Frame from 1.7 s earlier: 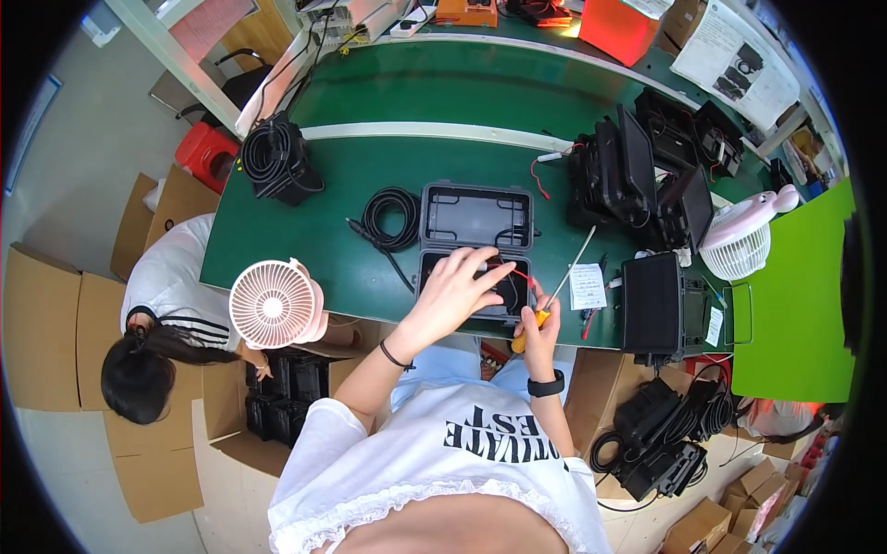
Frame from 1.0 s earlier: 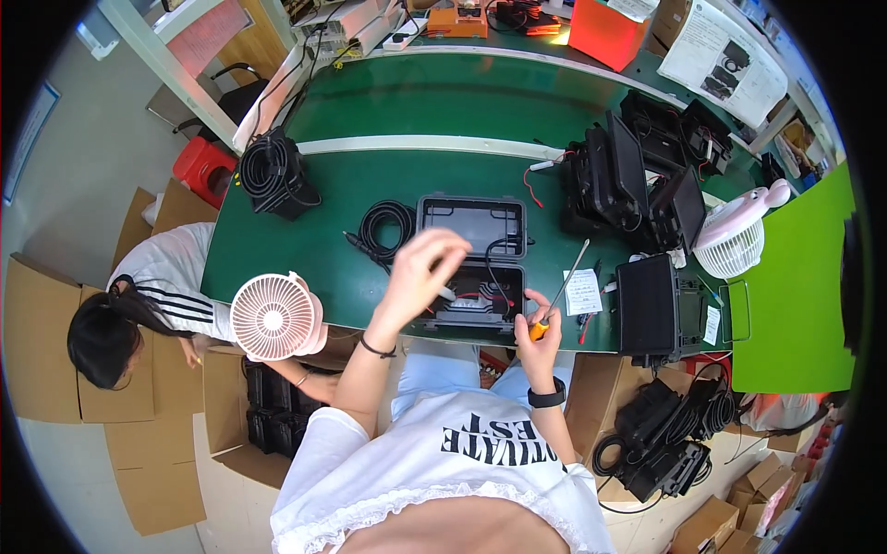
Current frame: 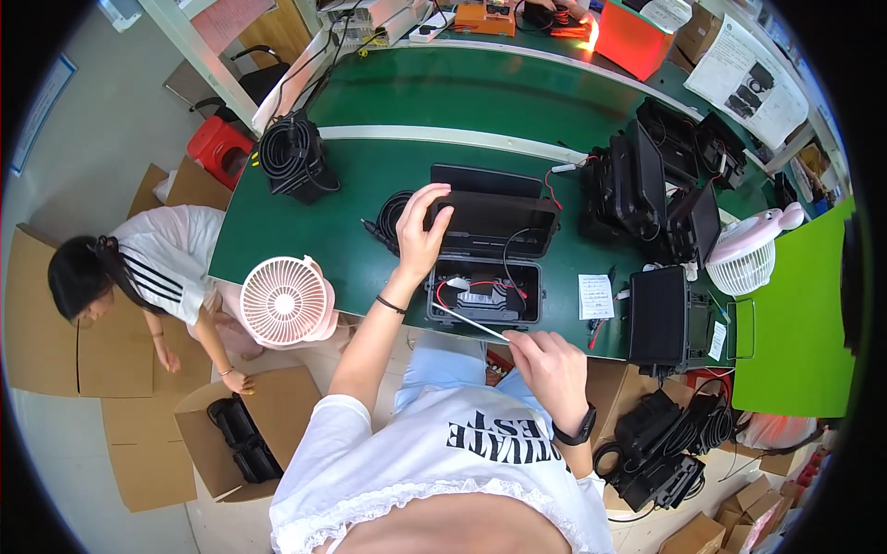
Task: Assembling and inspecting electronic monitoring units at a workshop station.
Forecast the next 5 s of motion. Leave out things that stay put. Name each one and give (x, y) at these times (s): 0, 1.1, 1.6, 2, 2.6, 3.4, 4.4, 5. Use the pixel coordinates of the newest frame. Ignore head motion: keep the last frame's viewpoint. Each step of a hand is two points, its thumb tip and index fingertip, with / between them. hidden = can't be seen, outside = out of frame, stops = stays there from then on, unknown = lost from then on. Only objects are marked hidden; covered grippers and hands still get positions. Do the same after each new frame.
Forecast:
yellow-handled screwdriver: (492, 332) (491, 307) (507, 324) (503, 339) (503, 325) (557, 293) (562, 270) (556, 255)
left hand: (449, 205)/(443, 190) (448, 299)/(420, 207) (445, 325)/(422, 240) (443, 321)/(422, 251) (448, 309)/(427, 249) (445, 279)/(431, 259) (455, 284)/(441, 267) (458, 260)/(426, 214)
right hand: (517, 347)/(515, 337) (516, 312)/(513, 309) (541, 341)/(538, 332) (507, 346)/(512, 311) (508, 329)/(509, 300) (530, 300)/(524, 283) (523, 280)/(547, 269) (525, 267)/(545, 246)

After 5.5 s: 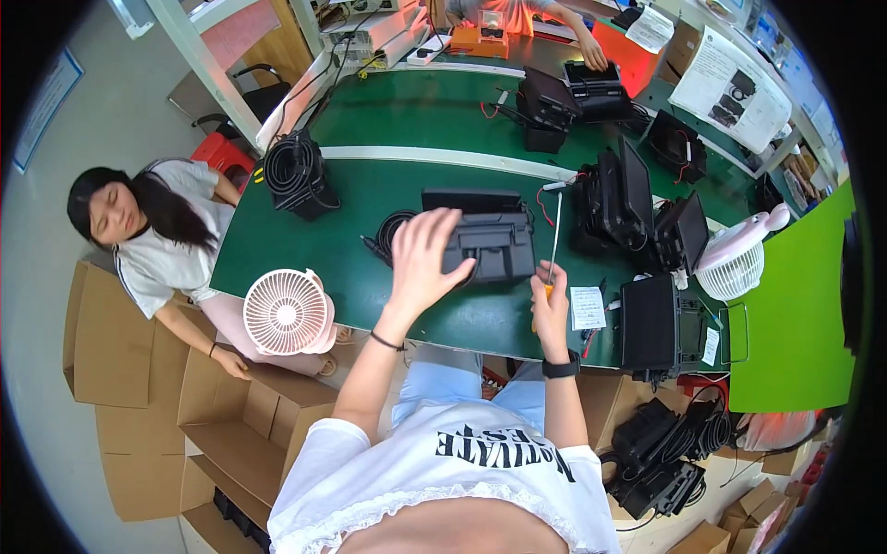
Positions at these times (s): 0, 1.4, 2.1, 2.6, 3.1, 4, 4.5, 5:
yellow-handled screwdriver: (553, 266) (503, 310) (487, 309) (479, 317) (584, 301) (561, 295) (549, 291) (556, 273)
black hinged case with solar panel: (481, 240) (485, 229) (482, 229) (480, 230) (468, 271) (451, 289) (452, 293) (466, 287)
coiled black cable: (391, 237) (391, 237) (391, 237) (391, 237) (391, 237) (382, 230) (421, 260) (411, 257)
left hand: (468, 261)/(455, 216) (473, 207)/(479, 204) (468, 210)/(476, 205) (463, 213)/(472, 206) (464, 293)/(469, 277) (377, 251)/(354, 219) (429, 321)/(405, 243) (446, 327)/(466, 288)
right hand: (535, 279)/(546, 264) (503, 330)/(506, 304) (485, 340)/(495, 311) (477, 338)/(477, 315) (554, 308)/(559, 308) (525, 299)/(537, 301) (517, 296)/(528, 298) (518, 279)/(535, 283)

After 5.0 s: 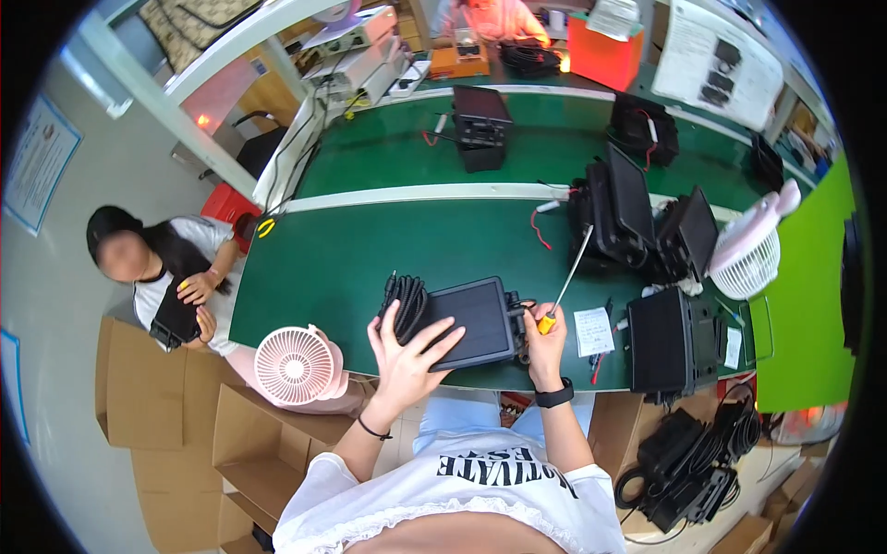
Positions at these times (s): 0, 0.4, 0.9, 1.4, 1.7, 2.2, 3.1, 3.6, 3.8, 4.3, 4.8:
yellow-handled screwdriver: (559, 301) (557, 290) (549, 293) (549, 292) (546, 285) (520, 251) (542, 322) (541, 324) (541, 323) (547, 323) (575, 316)
black hinged case with solar panel: (468, 324) (464, 316) (452, 304) (448, 303) (447, 308) (440, 296) (324, 222) stops
black hinged case with solar panel: (481, 127) (481, 127) (481, 127) (481, 127) (481, 127) (481, 127) (481, 127) (447, 122) (443, 130) (455, 190) (508, 314)
coiled black cable: (403, 306) (395, 301) (400, 273) (397, 278) (387, 291) (373, 305) (282, 280) (295, 311) stops
left hand: (449, 368)/(462, 331) (437, 349)/(457, 328) (417, 330)/(441, 308) (416, 333)/(439, 313) (430, 349)/(440, 324) (426, 333)/(439, 311) (335, 238)/(299, 234) (463, 161)/(450, 141) (446, 157)/(438, 155) (462, 235)/(452, 232) (451, 294)/(481, 284)
right hand: (521, 311)/(538, 313) (521, 300)/(540, 303) (509, 303)/(528, 308) (505, 303)/(526, 306) (503, 299)/(523, 303) (489, 266)/(505, 271) (521, 340)/(525, 336) (522, 341)/(525, 339) (522, 340)/(524, 337) (528, 335)/(530, 333) (549, 329)/(551, 314)

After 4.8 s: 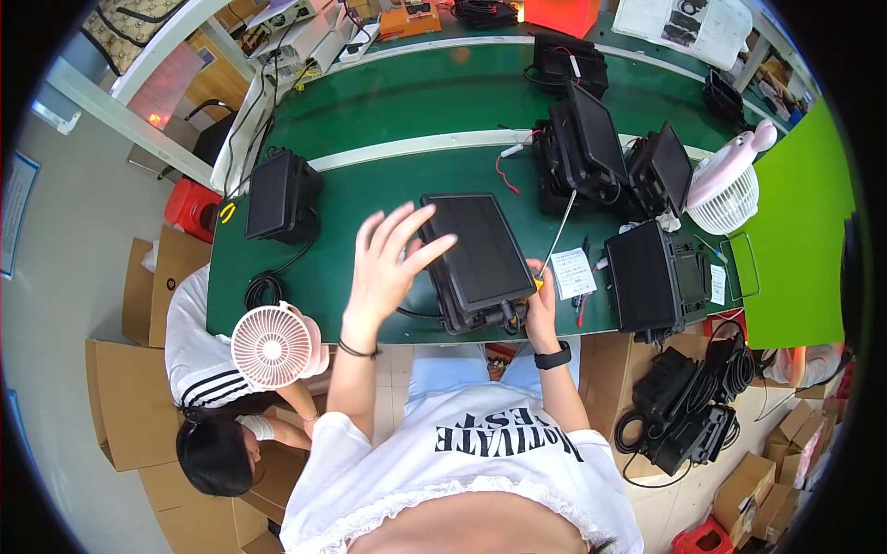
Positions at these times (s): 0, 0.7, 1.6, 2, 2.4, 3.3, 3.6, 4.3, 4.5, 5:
yellow-handled screwdriver: (549, 259) (534, 269) (538, 272) (538, 272) (538, 271) (546, 245) (523, 189) (522, 177) (545, 188) (535, 254)
black hinged case with solar panel: (478, 263) (452, 252) (455, 252) (454, 252) (454, 252) (456, 250) (456, 249) (454, 248) (455, 247) (455, 257)
left hand: (416, 249)/(446, 234) (418, 235)/(412, 200) (353, 274)/(334, 253) (440, 352)/(436, 328) (432, 349)/(433, 334) (444, 295)/(451, 271) (448, 293)/(439, 283) (455, 299)/(446, 267) (460, 321)/(449, 290) (446, 309)/(448, 282)
right hand: (524, 275)/(524, 259) (506, 289)/(518, 263) (507, 293)/(521, 266) (508, 294)/(521, 266) (508, 294)/(521, 266) (522, 266)/(526, 247) (511, 215)/(512, 202) (502, 208)/(516, 202) (508, 217)/(530, 215) (516, 255)/(533, 261)

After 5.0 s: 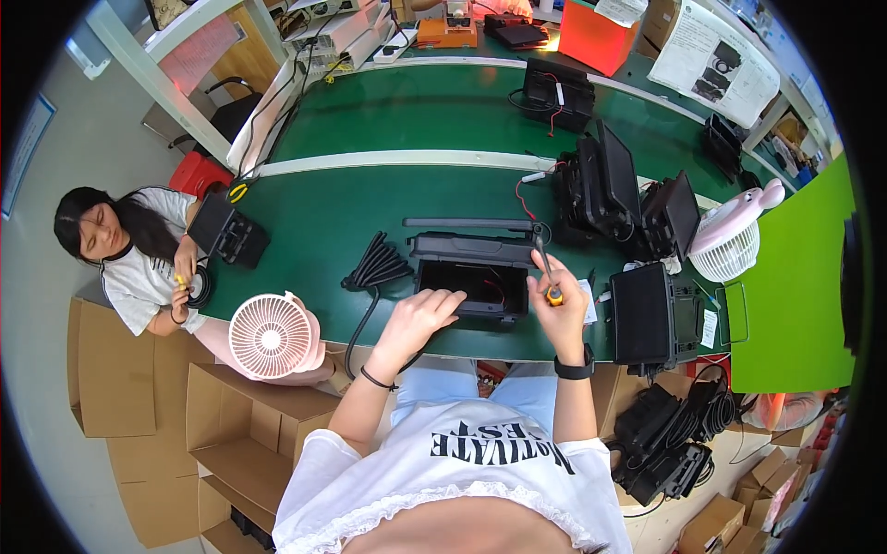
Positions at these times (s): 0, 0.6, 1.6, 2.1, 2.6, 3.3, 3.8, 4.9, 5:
yellow-handled screwdriver: (549, 280) (524, 286) (523, 275) (548, 263) (551, 231) (510, 308) (498, 293) (484, 301) (486, 304)
black hinged case with solar panel: (471, 271) (470, 257) (470, 256) (471, 255) (467, 231) (476, 228) stops
left hand: (454, 321)/(460, 295) (447, 288)/(421, 271) (436, 273)/(413, 251) (437, 264)/(403, 224) (434, 230)/(406, 209) (482, 217)/(485, 194) (456, 195)/(460, 184) (448, 199)/(450, 191) (449, 202)/(452, 194)
right hand: (530, 278)/(546, 286) (506, 297)/(529, 290) (507, 299)/(522, 282) (513, 273)/(520, 270) (530, 247)/(542, 228) (515, 337)/(520, 305) (506, 330)/(510, 300) (489, 337)/(495, 306) (491, 339)/(497, 308)

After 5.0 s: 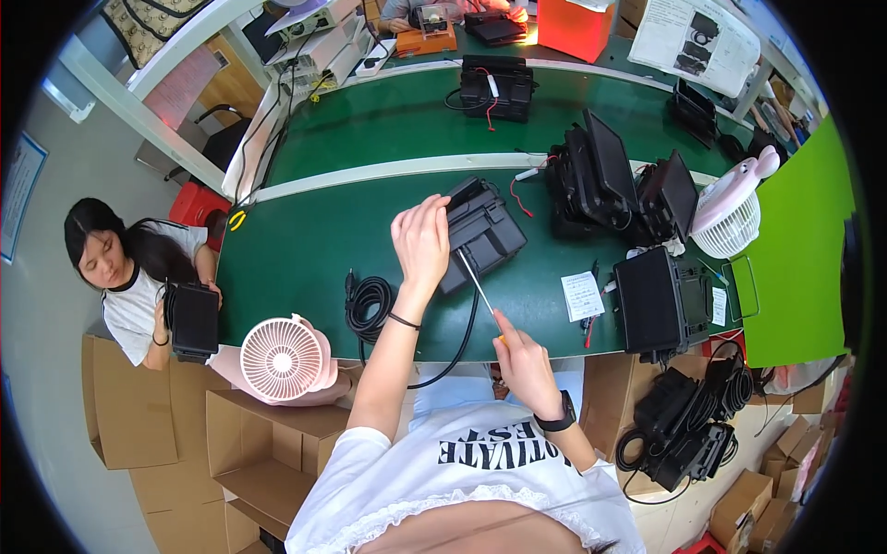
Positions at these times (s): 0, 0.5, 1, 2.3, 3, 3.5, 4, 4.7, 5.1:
yellow-handled screwdriver: (489, 307) (492, 317) (512, 334) (705, 276) (679, 251) (684, 243) (718, 240) (763, 270) (499, 255)
black hinged case with solar panel: (473, 237) (479, 238) (462, 239) (463, 259) stops
crumpled white cloth: (674, 248) (674, 248) (674, 248) (674, 248) (674, 248) (679, 246) (684, 244) (705, 248) (500, 309)
left hand: (442, 210)/(444, 202) (444, 213)/(449, 205) (422, 213)/(429, 207) (633, 381)/(667, 359) (634, 374)/(665, 360) (638, 371)/(667, 354) (637, 375)/(665, 358) (617, 373)/(632, 366) (476, 309)/(445, 256)
right hand: (498, 341)/(501, 310) (497, 348)/(497, 315) (519, 359)/(515, 330) (691, 273)/(702, 282) (680, 267)/(681, 268) (685, 256)/(685, 258) (692, 247)/(703, 260) (717, 243)/(731, 274) (505, 279)/(516, 279)

